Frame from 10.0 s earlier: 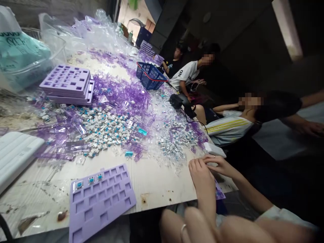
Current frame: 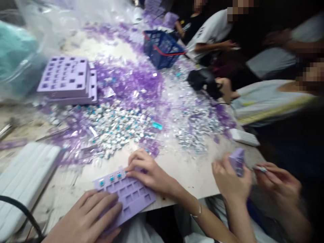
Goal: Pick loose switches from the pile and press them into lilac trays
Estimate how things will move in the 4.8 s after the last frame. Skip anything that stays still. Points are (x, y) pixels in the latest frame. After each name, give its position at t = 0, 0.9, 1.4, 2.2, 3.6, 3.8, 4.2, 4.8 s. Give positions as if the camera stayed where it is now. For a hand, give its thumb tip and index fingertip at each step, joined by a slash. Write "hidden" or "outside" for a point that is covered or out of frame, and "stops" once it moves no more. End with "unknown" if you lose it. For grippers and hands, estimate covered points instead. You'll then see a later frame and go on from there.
lilac keyboard tray: (124, 196) (123, 193) (124, 195) (123, 193) (121, 194) (120, 205) (115, 203) (126, 193)
white and blue switch: hidden (122, 172) (123, 172) (123, 171) (130, 173) (132, 188) (126, 198) (131, 193)
left hand: (113, 222)/(121, 208) (116, 223)/(120, 211) (114, 230)/(121, 214) (113, 225)/(121, 211) (106, 218)/(114, 203) (112, 222)/(101, 185) (105, 207)/(98, 195) (125, 202)/(116, 183)
right hand: (124, 176)/(124, 175) (125, 172)/(123, 174) (124, 171)/(126, 176) (124, 174)/(126, 180) (121, 201)/(131, 169) (123, 211)/(132, 181) (132, 203)/(140, 166) (134, 189)/(146, 172)

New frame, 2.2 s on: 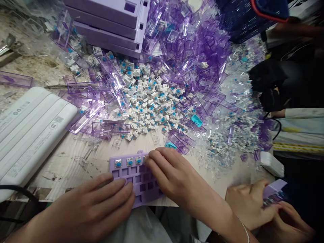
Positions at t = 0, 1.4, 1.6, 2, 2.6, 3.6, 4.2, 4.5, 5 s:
lilac keyboard tray: (138, 180) (141, 186) (145, 205) (144, 207) (159, 199) (111, 207) (106, 197) (107, 200) (111, 202)
white and blue switch: (146, 159) (156, 166) (159, 188) (153, 199) (158, 193) (114, 176) (124, 170) stops
white and blue switch: hidden hidden hidden hidden hidden hidden hidden (123, 135) (135, 173)
left hand: (123, 208)/(133, 198) (119, 202)/(133, 195) (126, 212)/(128, 177) (127, 202)/(125, 191) (158, 211)/(155, 187) (96, 182)/(97, 163) (99, 178)/(101, 164) (99, 184)/(105, 169) (107, 181)/(114, 165)
right hand: (151, 166)/(147, 170) (139, 192)/(159, 162) (146, 212)/(168, 184) (170, 218)/(181, 169) (163, 191)/(191, 181) (154, 180)/(146, 167) (133, 142)/(125, 140) (132, 137)/(125, 132) (143, 182)/(131, 173)

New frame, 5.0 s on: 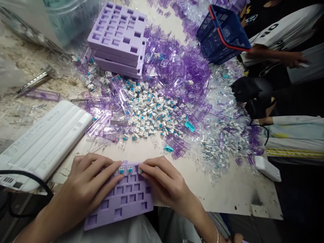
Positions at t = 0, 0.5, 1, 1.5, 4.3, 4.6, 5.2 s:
white and blue switch: (140, 169) (137, 168) (138, 167) (138, 168) hidden hidden (143, 158)
right hand: (147, 177)/(137, 169) (143, 174)/(135, 168) (145, 172)/(144, 182) (145, 167)/(144, 176) unknown

